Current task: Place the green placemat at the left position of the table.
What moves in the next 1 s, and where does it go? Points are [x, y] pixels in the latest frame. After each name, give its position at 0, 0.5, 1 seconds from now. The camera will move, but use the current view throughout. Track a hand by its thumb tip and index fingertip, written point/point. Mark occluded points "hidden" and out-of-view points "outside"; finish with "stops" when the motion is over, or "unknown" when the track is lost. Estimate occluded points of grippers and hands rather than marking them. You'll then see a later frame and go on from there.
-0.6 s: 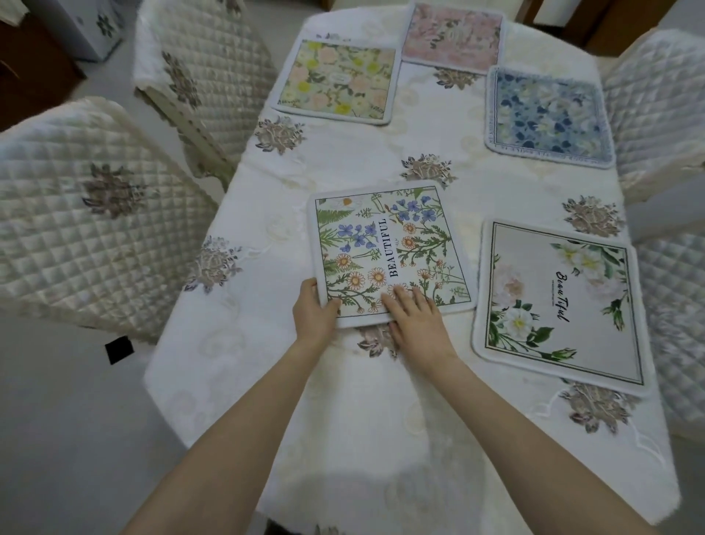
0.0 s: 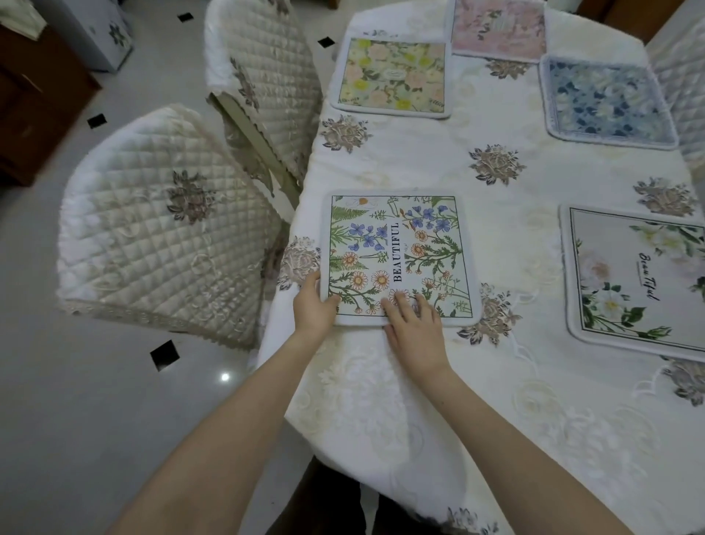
white placemat with green leaves and wildflowers: [398, 257] [381, 264] [381, 263]
left hand: [336, 296]/[325, 273] [313, 302]/[310, 280] [323, 276]/[307, 257]
right hand: [388, 324]/[387, 299] [371, 327]/[371, 307] [424, 281]/[441, 261]

